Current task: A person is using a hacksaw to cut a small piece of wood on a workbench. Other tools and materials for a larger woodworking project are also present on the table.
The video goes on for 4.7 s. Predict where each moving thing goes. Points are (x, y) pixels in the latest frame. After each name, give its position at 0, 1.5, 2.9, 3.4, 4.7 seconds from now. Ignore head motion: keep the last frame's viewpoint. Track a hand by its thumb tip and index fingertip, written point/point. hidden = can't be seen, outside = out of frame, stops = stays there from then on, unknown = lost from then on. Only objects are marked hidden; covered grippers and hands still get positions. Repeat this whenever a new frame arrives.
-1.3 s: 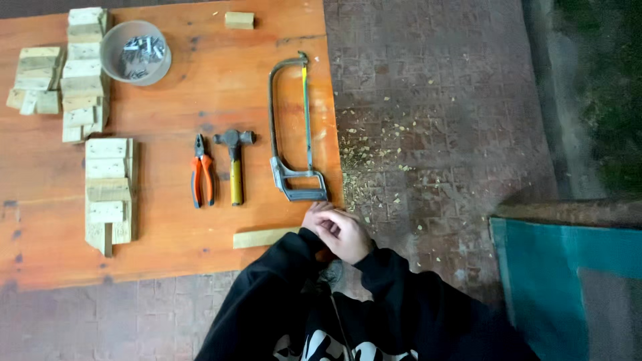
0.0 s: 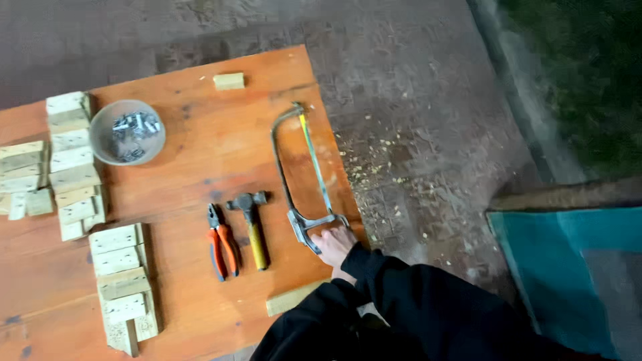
hacksaw with silver handle: (304, 178) (424, 255) (405, 251) (408, 253) (400, 252)
left hand: (350, 243)/(349, 242) (389, 279)/(381, 264) (382, 280)/(376, 265) stops
right hand: (319, 251)/(316, 240) (428, 315)/(430, 315) (408, 307)/(409, 314) (406, 312)/(407, 312) (400, 312)/(404, 315)

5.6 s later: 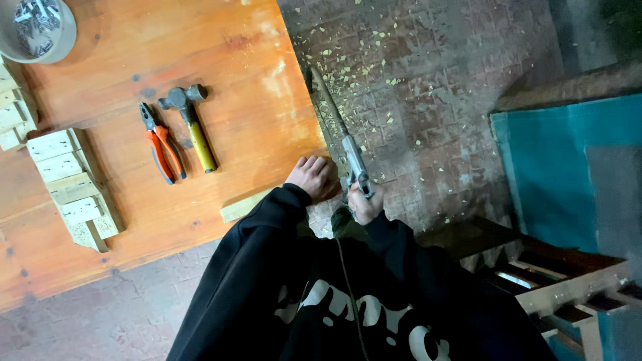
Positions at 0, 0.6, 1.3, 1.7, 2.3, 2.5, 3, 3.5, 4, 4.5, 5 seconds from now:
hacksaw with silver handle: (343, 136) (355, 159) (342, 139) (351, 154) (343, 141) (356, 170) (345, 139) (336, 130) (355, 155) (348, 143) (341, 136)
right hand: (347, 192)/(347, 189) (366, 221)/(362, 224) (344, 190)/(347, 188) (362, 221)/(354, 218) (341, 186)/(347, 193) (369, 237)/(364, 229) (350, 182)/(355, 189) (341, 176)/(342, 181) (362, 207)/(370, 221) (352, 196)/(354, 203) (345, 188)/(346, 195)

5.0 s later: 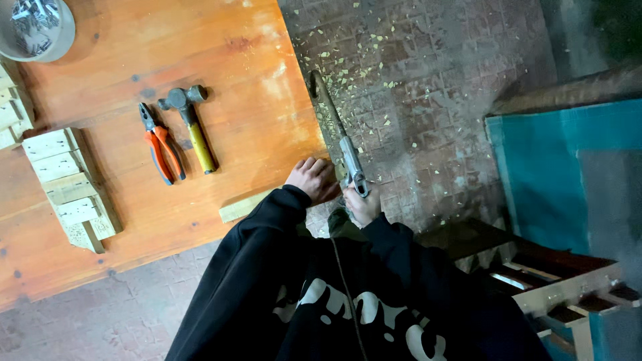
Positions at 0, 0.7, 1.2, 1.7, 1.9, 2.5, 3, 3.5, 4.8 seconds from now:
hacksaw with silver handle: (341, 138) (353, 150) (349, 151) (343, 140) (349, 151) (343, 135) (349, 153) (357, 169) (346, 152)
right hand: (345, 191)/(346, 197) (356, 191)/(356, 194) (346, 188)/(354, 216) (341, 185)/(355, 199) (348, 201)/(361, 212) (349, 181)/(352, 196) (352, 205)/(355, 212) (367, 228)/(376, 237) (346, 203)/(350, 206)

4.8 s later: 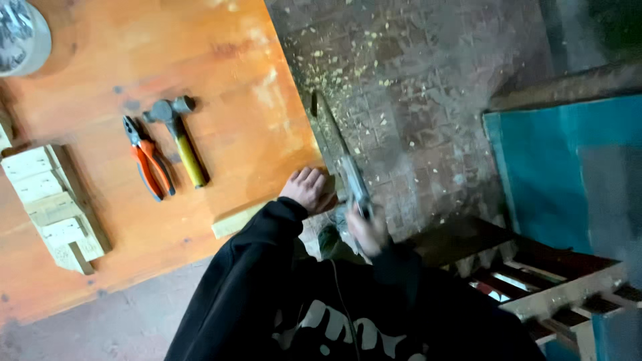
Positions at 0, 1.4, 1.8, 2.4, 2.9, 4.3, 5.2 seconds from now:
hacksaw with silver handle: (343, 157) (343, 153) (348, 166) (341, 153) (336, 144) (344, 155) (347, 167)
right hand: (344, 211)/(349, 214) (352, 200)/(357, 210) (357, 224)/(362, 237) (347, 207)/(354, 214) (345, 201)/(355, 210) (346, 207)/(355, 220) (349, 223)/(359, 241)

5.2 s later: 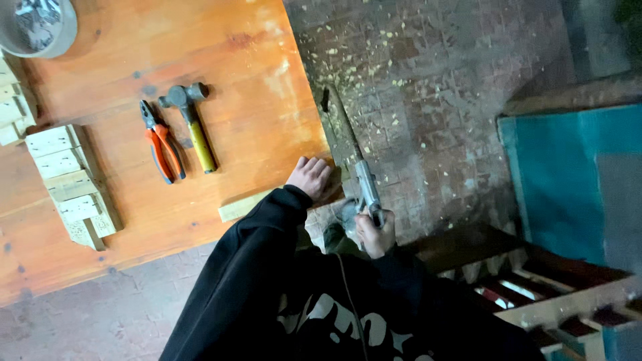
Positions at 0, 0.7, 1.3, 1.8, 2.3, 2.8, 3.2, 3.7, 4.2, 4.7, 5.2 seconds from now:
hacksaw with silver handle: (355, 159) (349, 134) (354, 148) (350, 143) (346, 131) (342, 126) (354, 158) (346, 129) (353, 142) (345, 130) (347, 137)
right hand: (354, 215)/(363, 234) (352, 184)/(356, 195) (361, 192)/(371, 210) (351, 192)/(357, 203) (347, 182)/(360, 192) (342, 170)/(354, 176) (360, 221)/(364, 225) (348, 183)/(353, 190) (356, 198)/(359, 205) (348, 183)/(350, 191) (349, 193)/(356, 206)

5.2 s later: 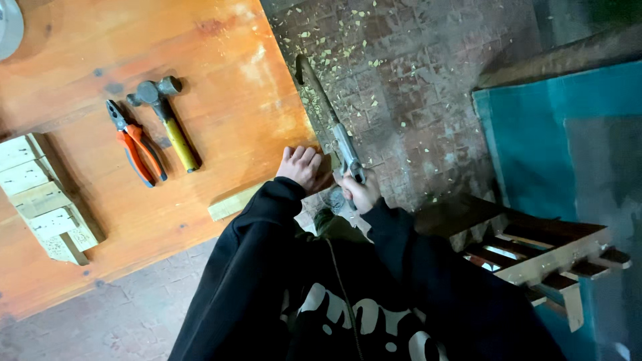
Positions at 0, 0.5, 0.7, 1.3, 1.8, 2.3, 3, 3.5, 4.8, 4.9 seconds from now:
hacksaw with silver handle: (333, 123) (350, 148) (349, 146) (331, 121) (350, 150) (350, 151) (350, 147) (331, 120) stops
right hand: (340, 180)/(348, 192) (361, 205)/(372, 219) (359, 202)/(370, 217) (338, 166)/(345, 171) (359, 209)/(360, 212) (363, 203)/(364, 212) (357, 202)/(364, 221) (339, 170)/(343, 180) stops

